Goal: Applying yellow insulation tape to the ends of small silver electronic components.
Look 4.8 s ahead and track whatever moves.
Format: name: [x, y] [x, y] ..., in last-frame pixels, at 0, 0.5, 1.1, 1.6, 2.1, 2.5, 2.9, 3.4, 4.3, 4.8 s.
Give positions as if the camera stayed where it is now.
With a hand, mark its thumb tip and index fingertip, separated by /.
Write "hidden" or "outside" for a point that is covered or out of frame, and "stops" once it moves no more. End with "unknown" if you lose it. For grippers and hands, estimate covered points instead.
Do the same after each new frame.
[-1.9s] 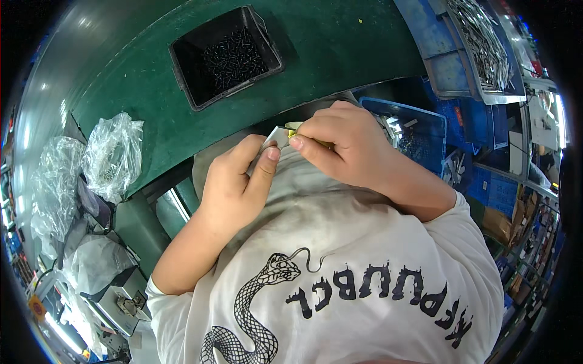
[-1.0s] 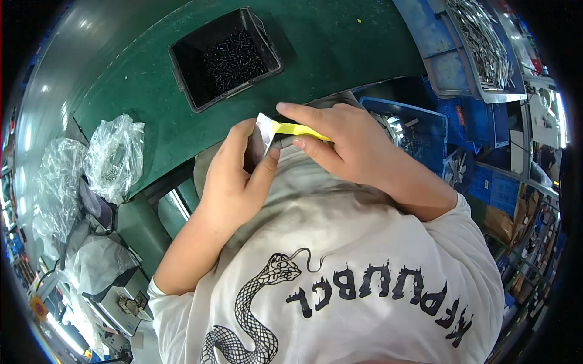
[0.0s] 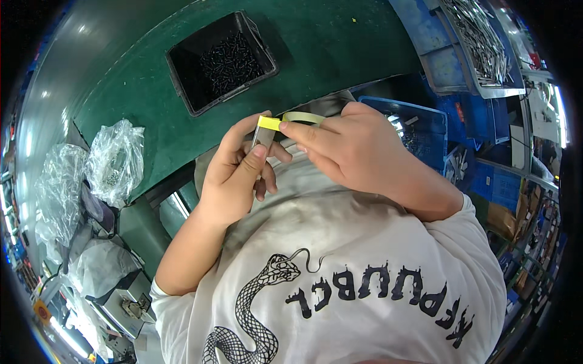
yellow tape roll: [310, 121] [313, 122] [312, 121] [314, 117] [314, 118] [329, 95] [323, 54] [299, 30] [332, 30] [332, 30]
flat silver metal strip: [261, 149] [260, 151] [252, 146] [250, 145] [254, 159] [267, 143] [257, 134] [260, 98] [295, 152] [414, 155]
left hand: [259, 145]/[267, 115] [274, 157]/[269, 142] [261, 149]/[252, 134] [250, 137]/[266, 140] [252, 144]/[264, 134] [272, 119]/[274, 110] [256, 63]/[255, 67] [243, 34]/[235, 44] [267, 73]/[286, 80] [320, 168]/[328, 101]
right hand: [312, 151]/[285, 128] [315, 148]/[290, 129] [312, 148]/[288, 130] [314, 142]/[292, 123] [318, 140]/[290, 123] [328, 122]/[301, 105] [323, 86]/[286, 72] [294, 44]/[268, 40] [306, 160]/[290, 134] [409, 155]/[409, 143]

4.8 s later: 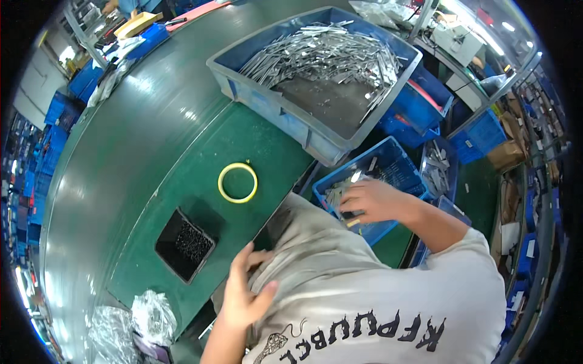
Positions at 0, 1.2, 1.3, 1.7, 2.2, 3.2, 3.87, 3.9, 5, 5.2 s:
yellow tape roll: [238, 183] [238, 183] [238, 183] [238, 183] [238, 183] [246, 260] [250, 266] [250, 266] [252, 250] [250, 255]
flat silver metal strip: hidden hidden hidden [301, 175] [242, 284] [225, 295] [233, 299] [232, 299] [255, 298] [223, 291]
left hand: [273, 282]/[250, 244] [259, 286]/[255, 280] [259, 288]/[255, 282] [262, 289]/[246, 272] [251, 286]/[246, 281] [248, 290]/[233, 285] [252, 294]/[240, 289] [252, 294]/[239, 289] [263, 301]/[255, 301] [249, 293]/[238, 290]
right hand: [350, 223]/[344, 213] [312, 72]/[314, 71] [312, 78]/[315, 75] [349, 153]/[355, 146] [248, 221]/[241, 217] [259, 289]/[250, 281] [261, 296]/[256, 287] [260, 296]/[256, 287] [260, 275]/[246, 273] [254, 275]/[246, 273]

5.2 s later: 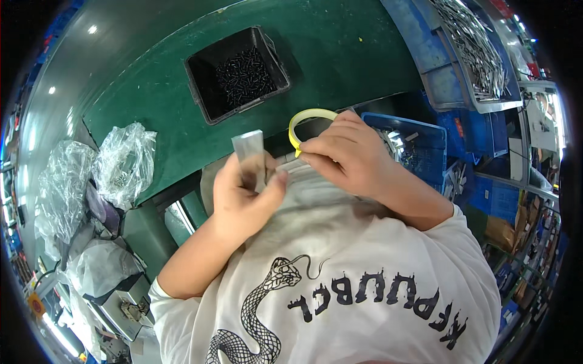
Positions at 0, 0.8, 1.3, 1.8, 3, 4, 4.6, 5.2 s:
yellow tape roll: [317, 131] [306, 142] [311, 141] [324, 144] [327, 143] [327, 146] [316, 138] [309, 129]
flat silver metal strip: [251, 159] [268, 171] [270, 172] [282, 157] [286, 159] [284, 158] [271, 156] [256, 167]
left hand: [284, 179]/[272, 167] [286, 178]/[281, 173] [289, 178]/[282, 174] [289, 166]/[282, 153] [290, 169]/[283, 164] [288, 171]/[279, 157] [278, 169]/[264, 129] [261, 160]/[263, 122]
right hand: [305, 159]/[306, 150] [301, 173]/[299, 160] [305, 169]/[300, 162] [312, 148]/[312, 143] [312, 145]/[315, 142] [307, 147]/[307, 139] [305, 152]/[299, 125] [314, 152]/[295, 127]

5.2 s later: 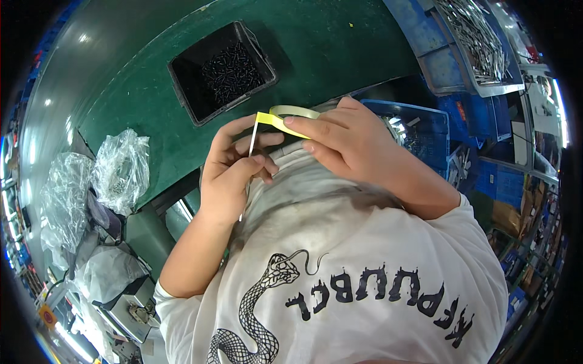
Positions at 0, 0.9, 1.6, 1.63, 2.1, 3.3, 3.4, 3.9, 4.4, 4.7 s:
yellow tape roll: [300, 122] [303, 124] [307, 119] [307, 119] [311, 118] [332, 60] [328, 50] [298, 27] [291, 25] [302, 34]
flat silver metal strip: [250, 164] [256, 157] [258, 150] [258, 150] [260, 157] [284, 141] [284, 126] [273, 101] [267, 101] [262, 97]
left hand: [254, 157]/[253, 118] [266, 149]/[257, 138] [258, 146]/[257, 138] [256, 146]/[257, 138] [255, 148]/[260, 140] [270, 94]/[271, 105] [265, 86]/[265, 101] [245, 49]/[247, 67] [241, 44]/[241, 61] [233, 44]/[235, 61]
right hand: [308, 145]/[284, 121] [311, 144]/[289, 117] [312, 146]/[292, 123] [313, 146]/[292, 122] [316, 143]/[296, 119] [326, 108]/[300, 95] [325, 97]/[296, 85] [288, 55]/[268, 51] [280, 52]/[266, 48] [293, 57]/[274, 50]

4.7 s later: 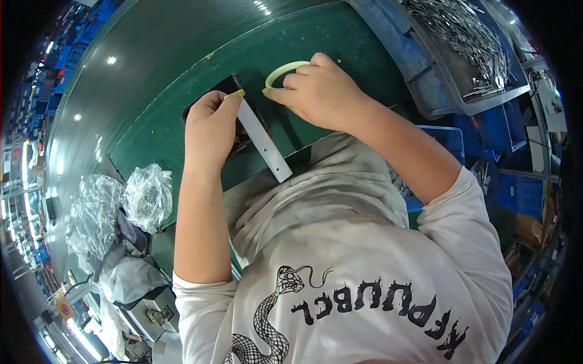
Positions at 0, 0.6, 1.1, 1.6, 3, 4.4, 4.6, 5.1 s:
yellow tape roll: [291, 80] [280, 97] [280, 97] [280, 97] [280, 97] [320, 97] [308, 145] [281, 180]
flat silver metal strip: [262, 140] [262, 205] [288, 197] hidden hidden hidden hidden hidden
flat silver metal strip: hidden hidden hidden hidden outside [264, 196] [265, 183] [265, 186]
left hand: [234, 95]/[237, 109] [230, 151]/[240, 164] [276, 168]/[285, 149] [282, 196]/[267, 152] [291, 208]/[292, 192] [266, 180]/[273, 180] [267, 179]/[276, 183] [269, 184]/[274, 193]
right hand: [290, 100]/[272, 95] [299, 202]/[289, 187] [296, 234]/[300, 223] [418, 176]/[427, 156] outside [323, 124]/[327, 117] [326, 166]/[333, 157] [304, 200]/[311, 185]

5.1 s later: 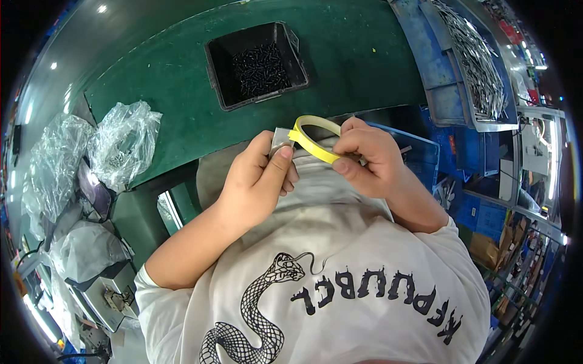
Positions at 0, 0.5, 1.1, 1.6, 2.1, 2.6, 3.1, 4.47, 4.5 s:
flat silver metal strip: [280, 148] [279, 151] [278, 149] [276, 151] [273, 154] [271, 169] [269, 149] [269, 160] [269, 160]
left hand: [287, 147]/[287, 159] [283, 147]/[294, 153] [284, 143]/[289, 156] [289, 146]/[290, 159] [289, 145]/[290, 164] [284, 156]/[285, 156] [276, 144]/[283, 142] [295, 165]/[279, 163] [295, 165]/[279, 161]
right hand: [332, 169]/[338, 156] [330, 169]/[337, 159] [330, 168]/[335, 160] [328, 172]/[334, 163] [327, 177]/[333, 167] [324, 163]/[328, 152] [323, 160]/[323, 143] [320, 162]/[319, 146] [319, 163]/[318, 146]

